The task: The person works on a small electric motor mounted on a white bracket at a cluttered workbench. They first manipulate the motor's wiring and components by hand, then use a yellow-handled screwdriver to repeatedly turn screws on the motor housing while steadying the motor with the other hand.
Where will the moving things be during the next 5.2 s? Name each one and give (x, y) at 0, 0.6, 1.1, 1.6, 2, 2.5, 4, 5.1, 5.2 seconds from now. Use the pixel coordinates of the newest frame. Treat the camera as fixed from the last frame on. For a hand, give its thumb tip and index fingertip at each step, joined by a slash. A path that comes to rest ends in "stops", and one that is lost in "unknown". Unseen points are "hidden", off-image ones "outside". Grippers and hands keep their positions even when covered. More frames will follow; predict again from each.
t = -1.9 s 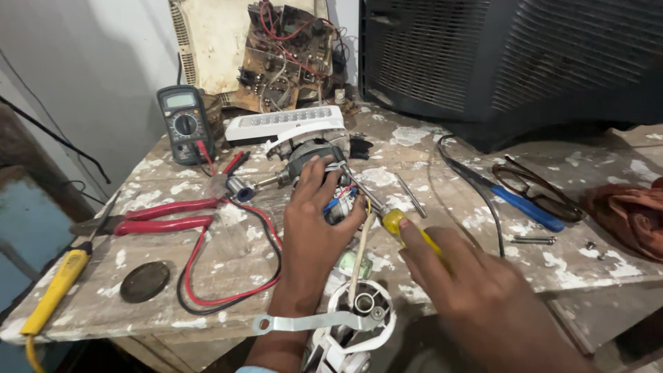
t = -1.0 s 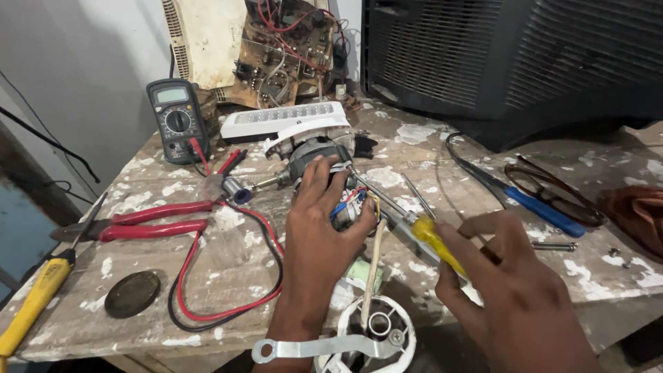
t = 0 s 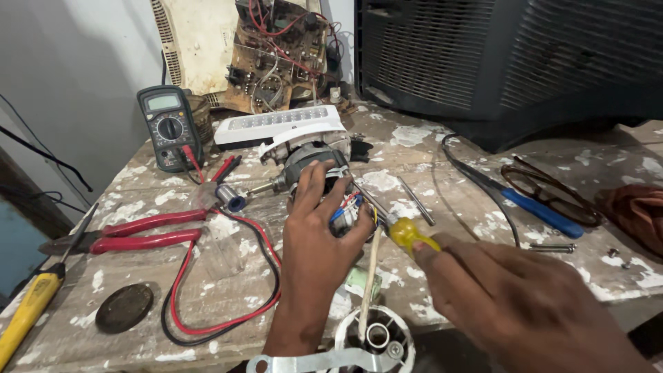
yellow-handled screwdriver: (405, 233) (400, 225) (402, 230) (411, 234) (407, 227) (416, 221) (397, 229) (410, 224) (409, 224)
left hand: (365, 210)/(349, 179) (364, 205)/(347, 177) (362, 206)/(312, 161) (361, 207)/(316, 168) (358, 206)/(315, 167) (360, 209)/(314, 164) (359, 207)/(317, 165) stops
right hand: (445, 294)/(442, 260) (428, 274)/(441, 224) (430, 290)/(419, 233) (433, 266)/(452, 261) (432, 272)/(445, 227) (432, 224)/(441, 223) (412, 274)/(424, 230) (430, 236)/(434, 250) (419, 253)/(426, 235)

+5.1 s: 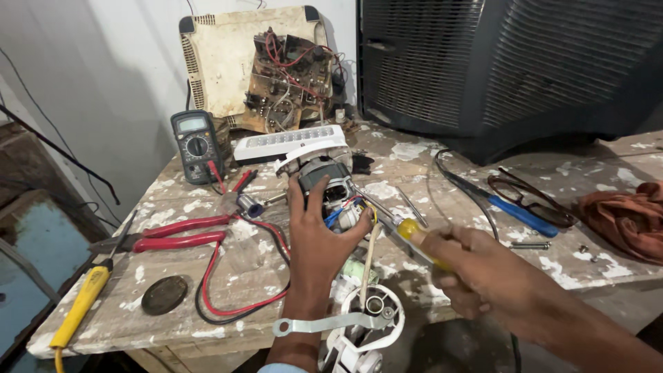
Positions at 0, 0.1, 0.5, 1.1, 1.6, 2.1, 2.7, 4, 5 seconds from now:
left hand: (366, 214)/(326, 176) (367, 213)/(327, 175) (353, 205)/(350, 194) (364, 219)/(360, 207) (351, 213)/(298, 167) (360, 216)/(323, 175) stops
right hand: (427, 240)/(432, 254) (416, 255)/(425, 240) (420, 278)/(408, 233) (415, 269)/(413, 233) (444, 290)/(403, 241) (420, 246)/(418, 226) (432, 263)/(431, 234) (431, 257)/(431, 220) (418, 262)/(416, 238)

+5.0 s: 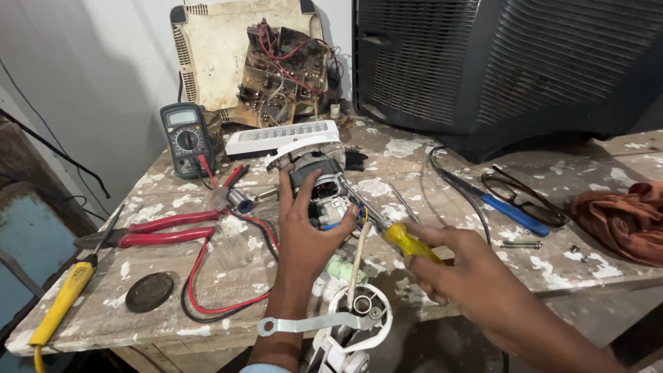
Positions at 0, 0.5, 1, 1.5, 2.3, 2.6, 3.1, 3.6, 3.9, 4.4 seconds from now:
yellow-handled screwdriver: (397, 234) (397, 229) (409, 218) (399, 222) (394, 229) (397, 225) (402, 227) (399, 233) (402, 229) (400, 225)
right hand: (410, 260)/(409, 236) (406, 268)/(400, 231) (426, 223)/(414, 226) (417, 247)/(409, 222) (404, 258)/(415, 232) (410, 231)/(405, 246) (416, 256)/(415, 223) (405, 258)/(409, 235) (423, 232)/(411, 242) (422, 246)/(421, 217)

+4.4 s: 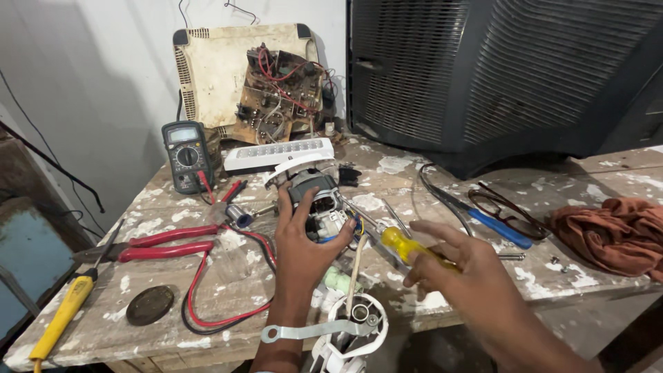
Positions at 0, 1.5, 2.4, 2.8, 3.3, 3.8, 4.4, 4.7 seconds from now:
yellow-handled screwdriver: (393, 238) (381, 239) (387, 243) (380, 243) (390, 241) (387, 239) (382, 238) (385, 231)
right hand: (414, 259)/(413, 231) (401, 282)/(392, 233) (403, 277)/(405, 258) (385, 282)/(392, 255) (418, 267)/(413, 274) (408, 280)/(408, 240) (403, 252)/(397, 263) (406, 257)/(410, 250)

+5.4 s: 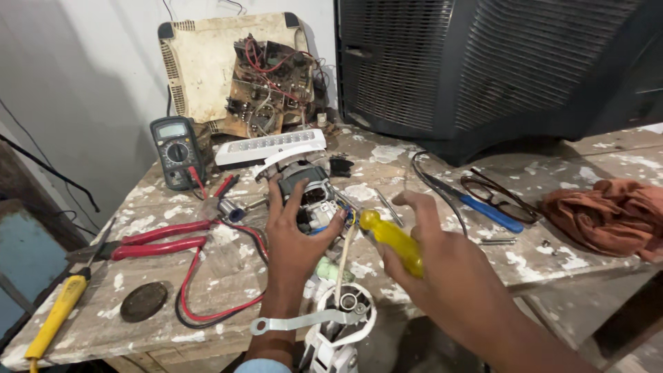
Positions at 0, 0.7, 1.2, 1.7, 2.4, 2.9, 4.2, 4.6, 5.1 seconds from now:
right hand: (384, 250)/(405, 203) (379, 267)/(398, 241) (389, 259)/(401, 212) (398, 236)/(430, 225) (383, 261)/(400, 218) (400, 221)/(415, 218) (380, 248)/(405, 239) (372, 261)/(383, 215) (385, 260)/(386, 224)

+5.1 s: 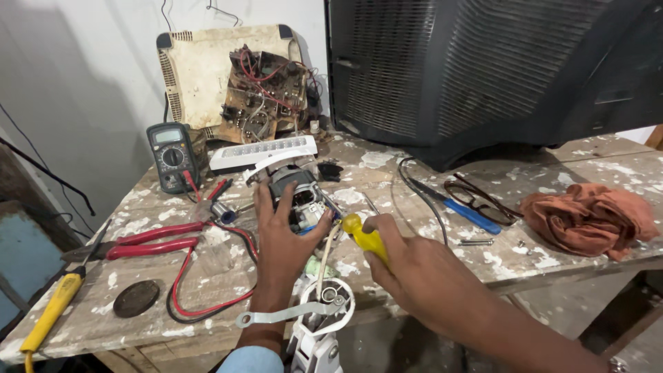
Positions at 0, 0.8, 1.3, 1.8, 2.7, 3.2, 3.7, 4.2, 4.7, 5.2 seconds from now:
left hand: (329, 216)/(296, 183) (331, 218)/(328, 199) (335, 218)/(331, 200) (330, 218)/(332, 199) (331, 220)/(329, 201) (331, 218)/(329, 199) (330, 218)/(327, 198) stops
right hand: (370, 260)/(373, 226) (390, 292)/(369, 249) (385, 256)/(395, 249) (379, 269)/(395, 246) (367, 290)/(383, 240) (381, 294)/(387, 253) (376, 288)/(397, 262) (386, 303)/(379, 247) (376, 286)/(402, 268) (392, 301)/(380, 255)

